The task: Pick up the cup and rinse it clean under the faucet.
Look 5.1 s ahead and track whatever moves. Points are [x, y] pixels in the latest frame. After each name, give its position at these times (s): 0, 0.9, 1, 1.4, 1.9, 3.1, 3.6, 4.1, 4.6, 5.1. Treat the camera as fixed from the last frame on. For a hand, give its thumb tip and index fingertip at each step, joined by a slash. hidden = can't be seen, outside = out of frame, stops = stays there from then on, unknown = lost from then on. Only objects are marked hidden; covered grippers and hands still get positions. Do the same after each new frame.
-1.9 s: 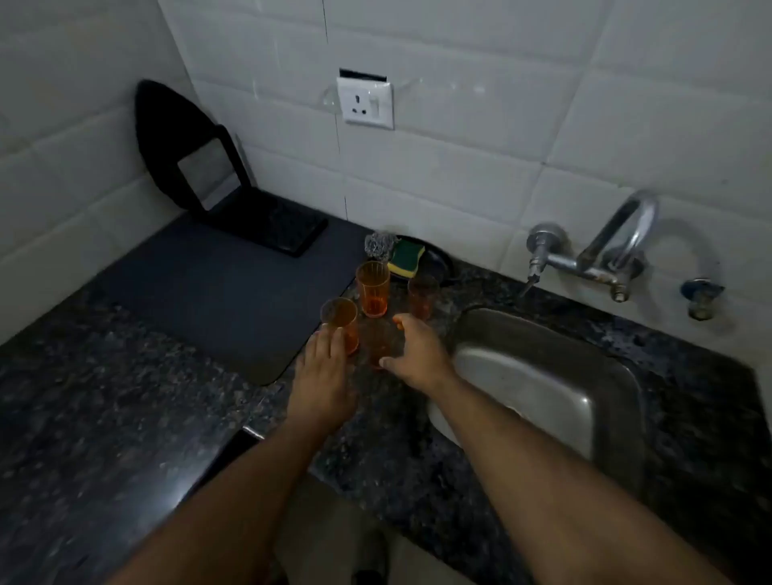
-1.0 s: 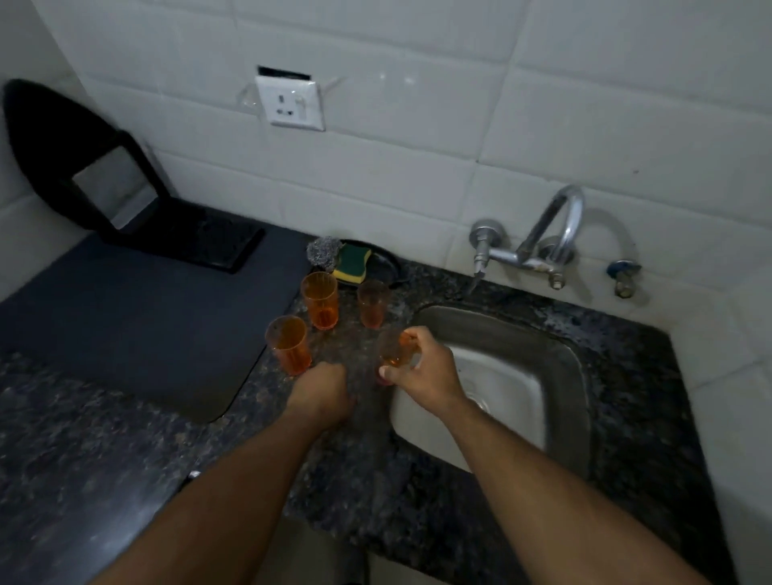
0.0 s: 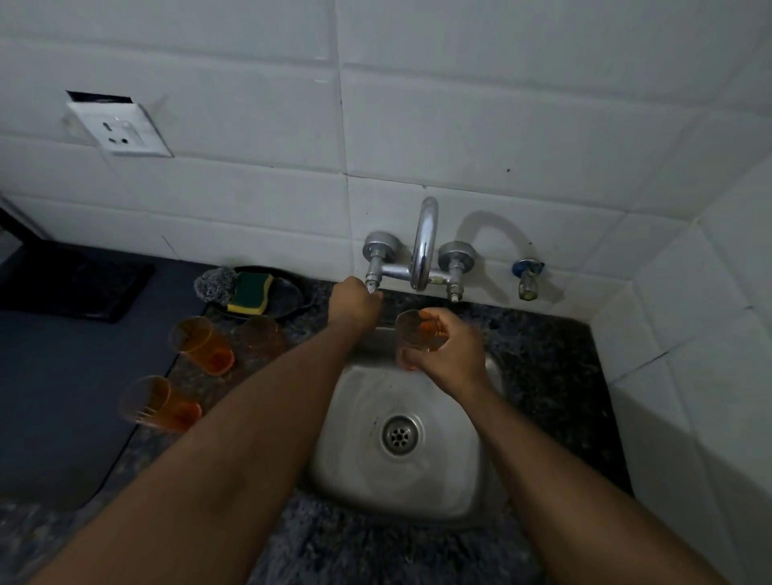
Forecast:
small clear glass cup: [416, 337] [410, 339] [407, 335] [386, 344] [387, 343] [393, 341] [394, 358] [395, 336] [397, 344] [392, 361]
left hand: [378, 294]/[365, 304] [382, 359]/[393, 334] [393, 371]/[405, 327] [384, 365]/[398, 333] [396, 363]/[392, 331] [403, 378]/[403, 346] [385, 395]/[405, 367] [399, 372]/[403, 333] [409, 377]/[405, 336] [385, 396]/[401, 364]
right hand: [401, 354]/[415, 317] [392, 357]/[412, 320] [386, 354]/[407, 314] [395, 363]/[391, 365] [385, 354]/[389, 359] [394, 367]/[397, 371] [408, 373]/[404, 373] [405, 352]/[409, 356] [398, 366]/[407, 368] [397, 376]/[404, 376]

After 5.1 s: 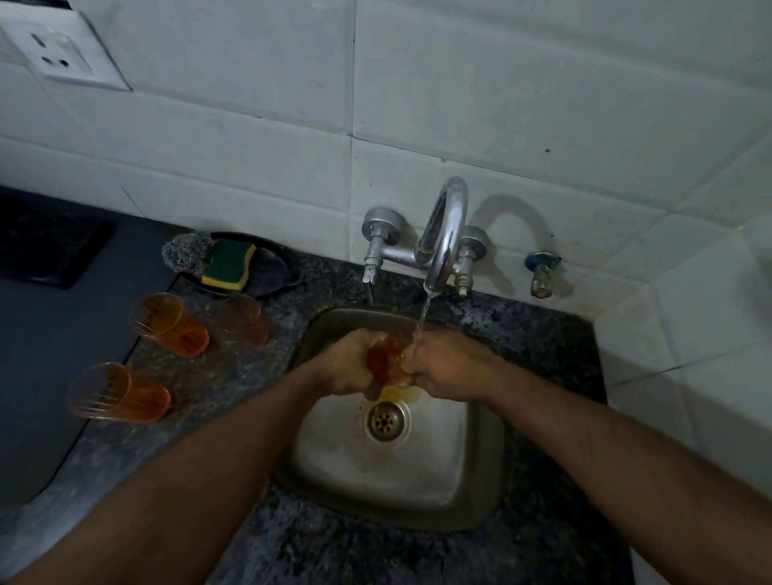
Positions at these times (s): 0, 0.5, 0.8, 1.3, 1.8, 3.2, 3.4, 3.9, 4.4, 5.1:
small clear glass cup: [390, 359] [386, 369] [383, 387] [381, 366] [389, 378] [392, 373] [387, 354] [391, 375] [391, 372] [393, 378]
left hand: [379, 396]/[400, 363] [393, 397]/[392, 357] [392, 362]/[380, 384] [371, 349]/[386, 362] [371, 416]/[398, 379] [378, 408]/[397, 379] [394, 368]/[391, 352] [376, 405]/[394, 375] [380, 407]/[396, 375] [381, 399]/[399, 373]
right hand: [395, 378]/[402, 377] [394, 367]/[398, 351] [398, 372]/[377, 372] [383, 389]/[386, 391] [397, 394]/[397, 395] [410, 381]/[406, 380] [393, 375]/[392, 380] [403, 387]/[396, 386] [399, 380]/[403, 381] [404, 390]/[406, 387]

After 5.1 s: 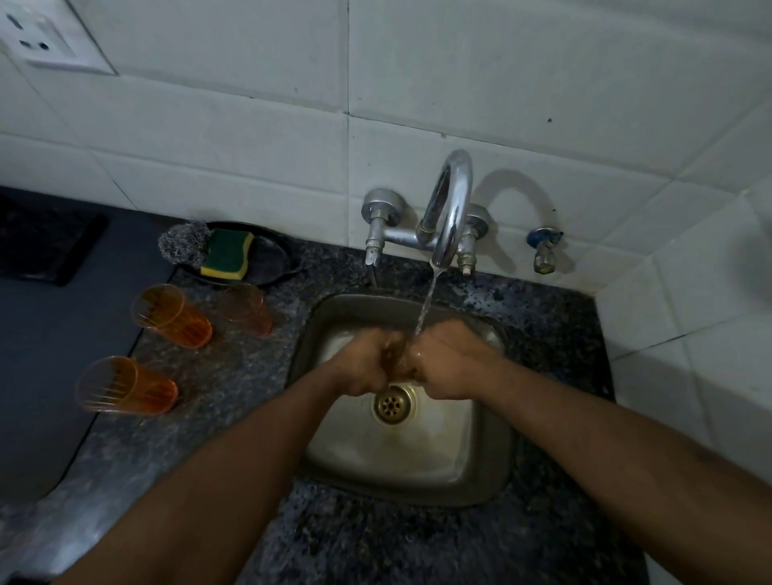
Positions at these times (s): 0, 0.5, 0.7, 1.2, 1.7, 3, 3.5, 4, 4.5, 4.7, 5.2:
small clear glass cup: [401, 359] [398, 346] [409, 350] [413, 345] [402, 349] [410, 345] [412, 347] [413, 345] [404, 326] [411, 325] [411, 329]
left hand: [390, 381]/[406, 354] [398, 383]/[410, 339] [403, 383]/[424, 333] [401, 324]/[411, 323] [395, 315]/[408, 317] [410, 301]/[438, 323] [410, 308]/[434, 329] [415, 313]/[441, 326] [388, 291]/[426, 313] [397, 298]/[425, 317] [408, 304]/[421, 311]
right hand: [412, 370]/[413, 367] [398, 360]/[413, 305] [403, 366]/[418, 316] [423, 313]/[397, 318] [395, 321]/[397, 311] [413, 317]/[421, 290] [419, 312]/[413, 309] [446, 302]/[426, 314] [421, 312]/[417, 292] [418, 316]/[420, 303] [429, 313]/[421, 309]

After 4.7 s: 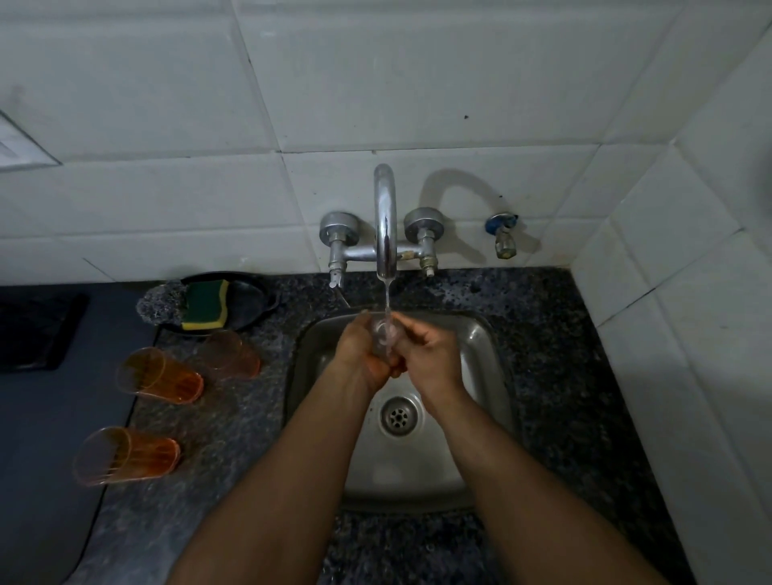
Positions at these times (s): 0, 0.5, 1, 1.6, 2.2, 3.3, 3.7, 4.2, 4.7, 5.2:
small clear glass cup: [385, 337] [386, 340] [385, 347] [378, 346] [376, 328] [378, 335] [385, 351] [367, 371] [368, 354] [384, 337]
left hand: [367, 313]/[396, 325] [380, 316]/[392, 321] [380, 313]/[389, 323] [400, 315]/[403, 332] [365, 304]/[399, 326] [334, 289]/[328, 292] [353, 325]/[344, 338] [352, 343]/[378, 367] [379, 325]/[344, 336] [401, 324]/[369, 325]
right hand: [388, 326]/[389, 314] [398, 322]/[391, 319] [402, 323]/[378, 350] [398, 333]/[391, 357] [382, 347]/[383, 349] [363, 361]/[382, 326] [364, 371]/[386, 338] [361, 386]/[384, 340] [381, 375]/[389, 359] [373, 365]/[384, 328]

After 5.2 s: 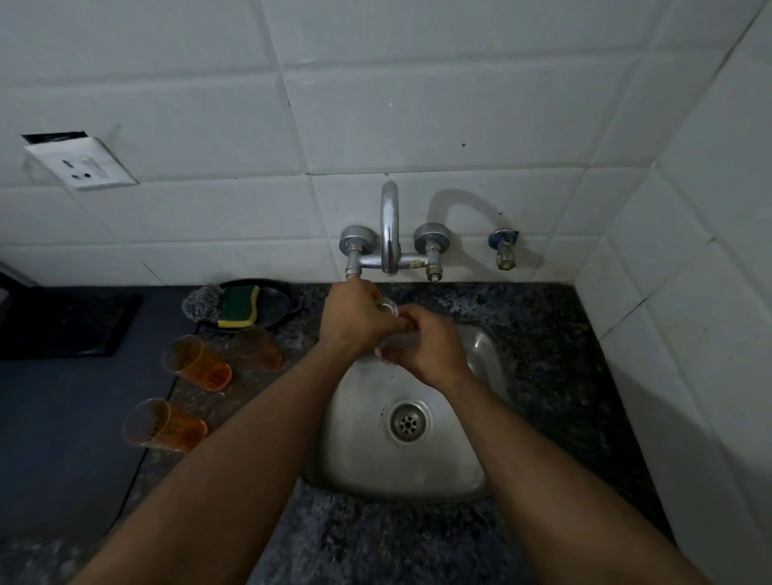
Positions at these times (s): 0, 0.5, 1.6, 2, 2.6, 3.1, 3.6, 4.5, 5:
small clear glass cup: [388, 328] [397, 345] [369, 374] [369, 383] [225, 464] outside [15, 354] [62, 295] [57, 294]
left hand: [403, 317]/[376, 317] [354, 343]/[350, 370] [342, 402]/[297, 382] [344, 410]/[301, 380] [200, 504]/[200, 503] [22, 493]/[7, 507] [33, 411]/[10, 394] [59, 380]/[28, 363] [58, 381]/[23, 363]
right hand: [377, 352]/[389, 322] [382, 368]/[397, 342] [355, 394]/[368, 368] [354, 403]/[370, 378] [202, 507]/[226, 461] outside outside/[9, 356] [41, 311]/[54, 292] [50, 317]/[56, 295]

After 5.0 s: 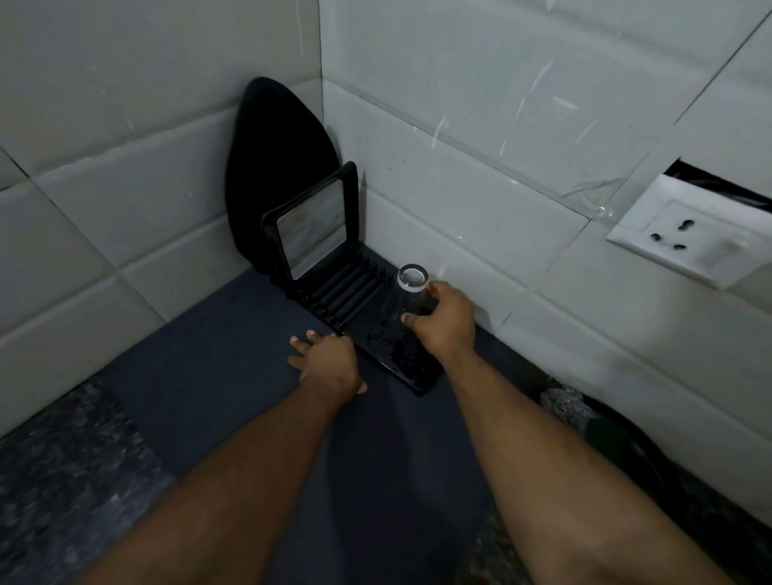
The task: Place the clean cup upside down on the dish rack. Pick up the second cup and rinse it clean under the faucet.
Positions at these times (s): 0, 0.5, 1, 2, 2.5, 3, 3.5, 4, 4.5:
left hand: [360, 389]/[330, 335] [401, 474]/[387, 442] outside outside outside outside outside outside outside
right hand: [401, 320]/[417, 297] [431, 428]/[451, 382] outside outside outside outside outside outside outside

